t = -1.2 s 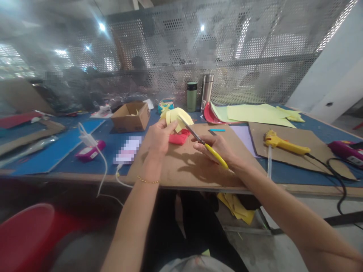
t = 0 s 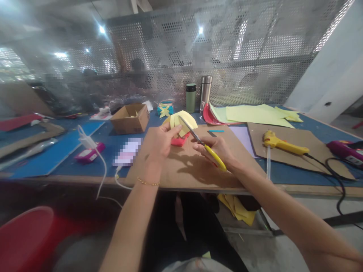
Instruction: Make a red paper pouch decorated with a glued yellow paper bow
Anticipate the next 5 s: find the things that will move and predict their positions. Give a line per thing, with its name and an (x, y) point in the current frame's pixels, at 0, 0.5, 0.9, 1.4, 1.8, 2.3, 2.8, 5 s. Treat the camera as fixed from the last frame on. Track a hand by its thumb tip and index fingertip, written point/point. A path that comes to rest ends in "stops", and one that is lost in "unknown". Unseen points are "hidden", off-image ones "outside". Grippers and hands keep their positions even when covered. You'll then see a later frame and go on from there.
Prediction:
yellow-handled scissors: (205, 146) (205, 146) (204, 147) (203, 149) (205, 148) (204, 148) (205, 148) (220, 135)
yellow paper bow cutout: (183, 122) (184, 122) (185, 123) (182, 123) (183, 124) (183, 126) (183, 127) (201, 109)
left hand: (183, 126)/(182, 122) (186, 127)/(184, 124) (185, 124)/(183, 122) (179, 120)/(178, 125) (181, 122)/(181, 124) (181, 123)/(181, 125) (180, 124)/(178, 126) (168, 138)/(166, 140)
right hand: (189, 145)/(192, 150) (189, 145)/(192, 148) (189, 146)/(193, 149) (188, 147)/(196, 152) (189, 146)/(193, 153) (189, 147)/(193, 153) (189, 148)/(194, 155) (204, 131)/(205, 139)

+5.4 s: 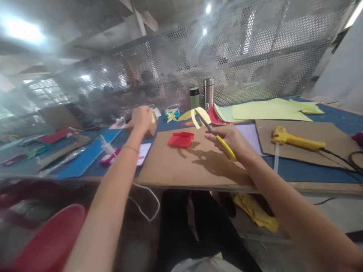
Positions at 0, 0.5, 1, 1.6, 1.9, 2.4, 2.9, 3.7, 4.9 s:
yellow-handled scissors: (216, 136) (213, 142) (209, 143) (216, 143) (219, 141) (221, 145) stops
yellow paper bow cutout: (196, 115) (193, 119) (190, 118) (188, 119) (187, 120) (200, 127) (202, 127) (184, 117) (178, 122)
curved yellow paper scrap: hidden hidden hidden hidden hidden hidden hidden (205, 124) (141, 123)
left hand: (151, 114)/(153, 118) (172, 111)/(174, 125) (186, 116)/(184, 113) unknown
right hand: (202, 135)/(211, 144) (198, 139)/(213, 145) (199, 141)/(204, 141) (217, 143)/(218, 141) (222, 141)/(221, 140) (202, 138)/(200, 139) (202, 136)/(204, 142) (208, 130)/(211, 135) (160, 94)/(157, 96)

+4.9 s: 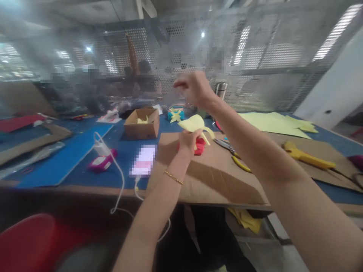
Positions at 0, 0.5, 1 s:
yellow paper bow cutout: (194, 125) (221, 131) (227, 123)
left hand: (203, 129)/(199, 132) (209, 128)/(212, 129) (206, 121)/(194, 116)
right hand: (179, 89)/(174, 91) (244, 103)/(233, 126) (235, 122)/(234, 128)

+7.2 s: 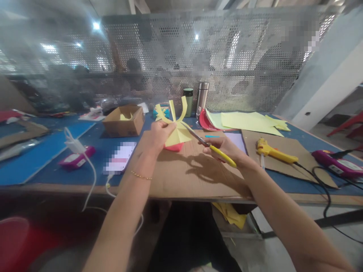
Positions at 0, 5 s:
yellow-handled scissors: (210, 146) (228, 135)
right hand: (199, 151)/(197, 149) (207, 134)/(207, 123)

